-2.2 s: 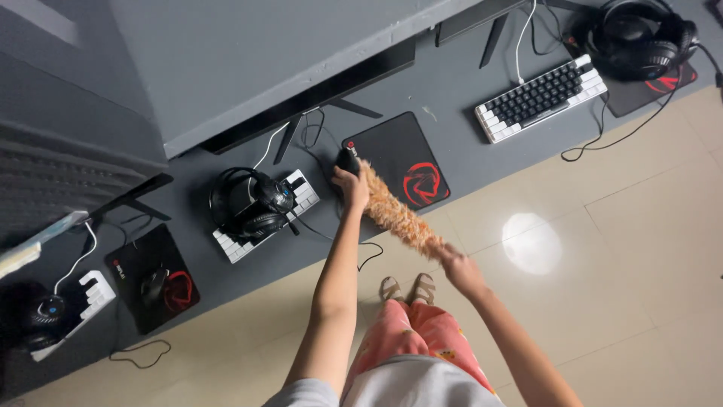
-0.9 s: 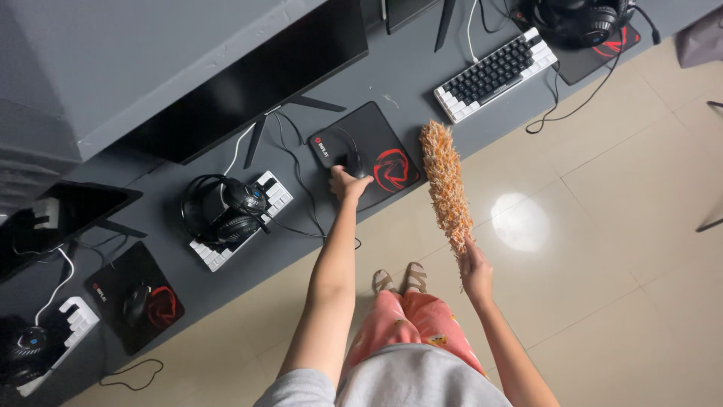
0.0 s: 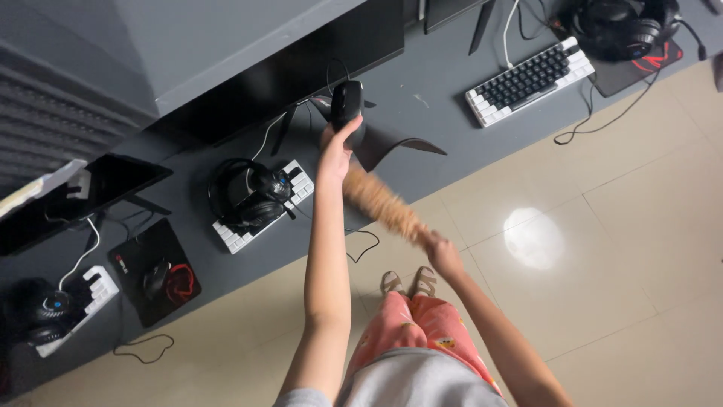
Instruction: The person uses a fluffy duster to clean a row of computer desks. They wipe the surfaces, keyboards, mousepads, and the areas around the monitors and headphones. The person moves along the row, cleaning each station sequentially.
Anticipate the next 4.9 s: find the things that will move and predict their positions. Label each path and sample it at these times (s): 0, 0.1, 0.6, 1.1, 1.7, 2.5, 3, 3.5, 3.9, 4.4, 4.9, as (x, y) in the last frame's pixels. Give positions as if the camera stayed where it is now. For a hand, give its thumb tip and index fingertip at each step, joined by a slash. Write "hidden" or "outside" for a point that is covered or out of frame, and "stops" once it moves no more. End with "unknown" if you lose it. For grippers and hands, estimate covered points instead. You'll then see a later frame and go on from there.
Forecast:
orange fluffy duster: (384, 206) (406, 171) (335, 158) (435, 92) (351, 122) (356, 118) (390, 85) (421, 131) (467, 148) (559, 106) (611, 84)
black wired mouse: (347, 104) (341, 110) (298, 147) (336, 141) (346, 188) (346, 170) (347, 164) (346, 174) stops
black mousepad with red logo: (378, 140) (372, 142) (329, 180) (366, 162) (357, 180) (353, 169) stops
black and white keyboard: (530, 81) (530, 81) (530, 81) (530, 81) (530, 81) (530, 81) (530, 81) (530, 81) (530, 81) (542, 72) (526, 77)
left hand: (357, 122)/(353, 111) (352, 126)/(347, 114) (307, 163)/(297, 146) (340, 162)/(332, 138) (355, 197)/(336, 188) (359, 179)/(333, 172) (362, 172)/(333, 166) (399, 180)/(385, 163) (441, 176)/(433, 157) (524, 115)/(508, 83) (510, 121)/(492, 72)
right hand: (427, 246)/(415, 226) (424, 229)/(415, 209) (364, 190)/(364, 178) (427, 147)/(433, 135) (386, 155)/(375, 139) (400, 150)/(392, 134) (417, 119)/(415, 109) (450, 188)/(448, 177) (491, 216)/(495, 195) (601, 166)/(597, 145) (651, 149)/(648, 127)

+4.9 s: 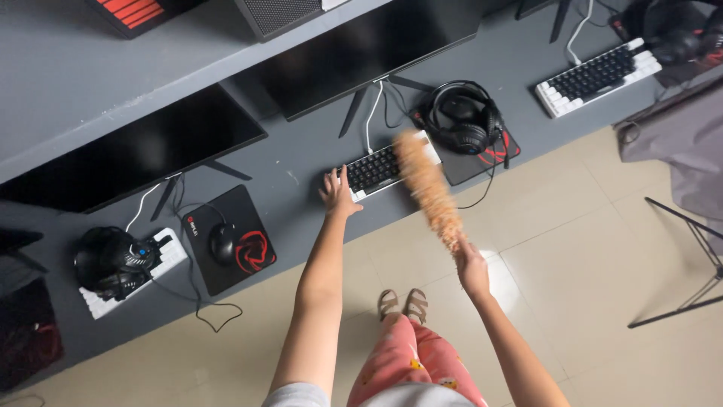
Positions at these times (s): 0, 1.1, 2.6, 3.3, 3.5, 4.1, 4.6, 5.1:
orange fluffy duster: (428, 190) (377, 231) (417, 122) (391, 157) (416, 147) (589, 126) (506, 129) (470, 141)
black and white keyboard: (380, 168) (366, 141) (356, 167) (357, 176) stops
black headphones: (463, 118) (463, 118) (463, 118) (463, 118) (463, 118) (466, 115) (389, 144) (332, 168)
left hand: (362, 209)/(341, 166) (350, 193)/(323, 171) (327, 204)/(311, 164) (331, 209)/(314, 170) (368, 183)/(351, 151) (496, 149)/(489, 119) (429, 175)/(417, 154) (378, 191)/(354, 173)
right hand: (461, 252)/(457, 232) (424, 267)/(409, 254) (429, 172)/(428, 156) (420, 219)/(416, 199) (440, 218)/(436, 195) (596, 195)/(598, 176) (542, 187)/(537, 167) (508, 192)/(503, 174)

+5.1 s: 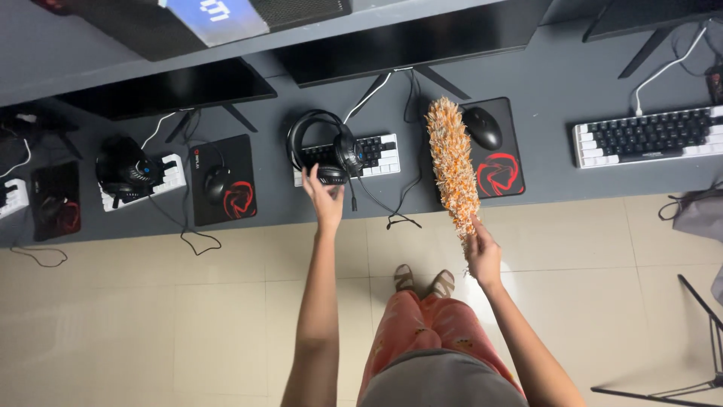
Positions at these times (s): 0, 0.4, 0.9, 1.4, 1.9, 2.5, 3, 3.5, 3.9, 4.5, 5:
orange fluffy duster: (453, 170) (504, 159) (551, 149) (539, 154) (520, 164) (499, 140) (567, 194) (475, 163) (485, 127) (434, 107) (463, 143)
black wired mouse: (482, 127) (488, 124) (493, 122) (494, 118) (445, 149) (453, 175) (473, 159) (445, 129) (414, 141) (407, 140) (433, 154)
black mousepad with red logo: (479, 154) (479, 154) (479, 154) (479, 154) (479, 154) (479, 154) (483, 144) (422, 96) (397, 124) (419, 141) (445, 153)
left hand: (345, 189)/(324, 165) (428, 200)/(427, 195) (490, 146)/(470, 112) (499, 141)/(470, 108) (453, 151)/(426, 143) (459, 172)/(431, 169) (485, 156)/(466, 153) (442, 109)/(430, 96) (407, 124)/(397, 109) (402, 129)/(395, 116) (427, 134)/(423, 122)
right hand: (470, 235)/(472, 215) (511, 236)/(515, 214) (562, 215)/(562, 194) (573, 228)/(571, 203) (538, 248)/(539, 219) (525, 207)/(523, 182) (558, 270)/(566, 250) (493, 232)/(493, 208) (473, 193)/(477, 173) (443, 157)/(437, 146) (497, 214)/(492, 200)

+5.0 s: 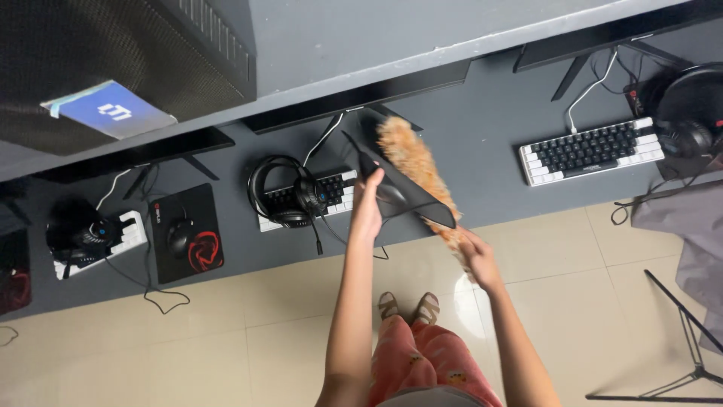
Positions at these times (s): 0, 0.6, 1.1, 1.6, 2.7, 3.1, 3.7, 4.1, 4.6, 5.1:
orange fluffy duster: (419, 175) (423, 141) (429, 126) (503, 169) (688, 180) (638, 216) (584, 94) (503, 136) (608, 122) (614, 109)
black wired mouse: (387, 192) (400, 200) (397, 193) (415, 191) (412, 201) stops
black and white keyboard: (591, 151) (591, 151) (591, 151) (591, 151) (595, 149) (568, 136) (586, 117) (586, 101) (564, 115) (535, 124)
left hand: (379, 173)/(376, 161) (414, 198)/(393, 191) (416, 202)/(388, 185) (441, 200)/(415, 176) (565, 182)/(558, 134) (551, 174)/(526, 137) (566, 161)/(543, 117) (583, 142)/(551, 105) (548, 151)/(527, 107) (521, 157)/(504, 115)
right hand: (461, 240)/(455, 227) (452, 187)/(448, 167) (459, 166)/(458, 147) (506, 244)/(510, 219) (672, 263)/(685, 238) (654, 299)/(655, 285) (616, 177)/(615, 156) (557, 209)/(551, 186) (610, 142)/(609, 129) (621, 141)/(624, 130)

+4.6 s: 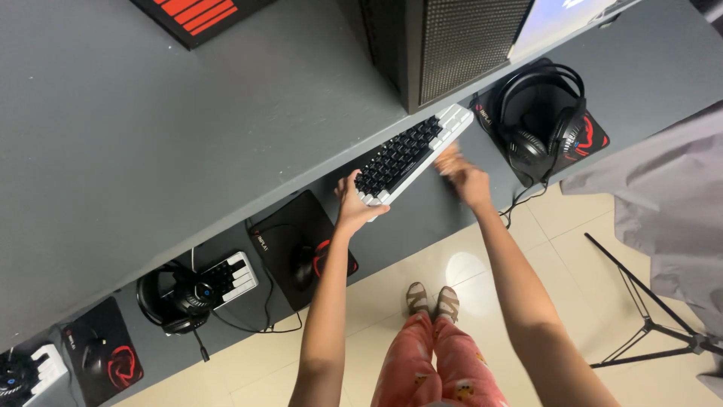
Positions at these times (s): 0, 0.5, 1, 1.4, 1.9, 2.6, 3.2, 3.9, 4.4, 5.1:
orange fluffy duster: (446, 156) (445, 145) (475, 166) (479, 164) (653, 185) (550, 137) (588, 125) (643, 140) (585, 129) (676, 134)
black and white keyboard: (409, 156) (392, 166) (397, 177) (397, 181) stops
black headphones: (541, 118) (541, 118) (541, 118) (541, 118) (539, 120) (392, 170) stops
black crackle-pattern mouse: hidden hidden hidden hidden hidden hidden hidden (559, 124) (499, 130) (535, 131)
left hand: (386, 208)/(357, 170) (371, 214)/(344, 178) (372, 223)/(352, 181) (401, 208)/(373, 173) (536, 171)/(547, 139) (434, 205)/(421, 182) (504, 215)/(503, 203) (584, 142)/(546, 115) (519, 140)/(497, 139) (559, 143)/(520, 137)
right hand: (453, 175)/(449, 162) (460, 174)/(460, 162) (476, 234)/(482, 220) (498, 258)/(501, 235) (618, 267)/(625, 252) (589, 216)/(587, 195) (620, 206)/(621, 184) (674, 216)/(671, 198) (640, 199)/(633, 186) (686, 210)/(690, 193)

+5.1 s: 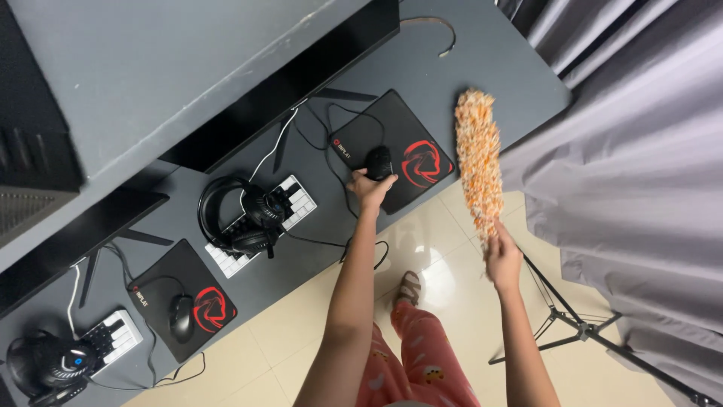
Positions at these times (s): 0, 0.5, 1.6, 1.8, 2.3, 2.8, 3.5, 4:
orange fluffy duster: (479, 164) (441, 169) (367, 126) (402, 111) (403, 92) (396, 95) (401, 82) (427, 76)
black crackle-pattern mouse: (378, 163) (354, 143) (307, 186) (332, 176) (379, 159) (373, 169) (376, 155) (376, 155)
black mousepad with red logo: (392, 150) (379, 151) (332, 189) (353, 192) (379, 168) (380, 168) (376, 162) (376, 162)
left hand: (394, 175)/(364, 170) (370, 160)/(339, 145) (325, 201)/(288, 188) (348, 193)/(314, 176) (382, 186)/(360, 157) (385, 185)/(358, 168) (457, 84)/(450, 63) (465, 63)/(454, 48)
right hand: (492, 235)/(495, 218) (474, 243)/(474, 224) (398, 172)/(395, 160) (421, 168)/(420, 153) (437, 149)/(433, 133) (437, 141)/(425, 124) (450, 145)/(440, 124) (472, 139)/(464, 118)

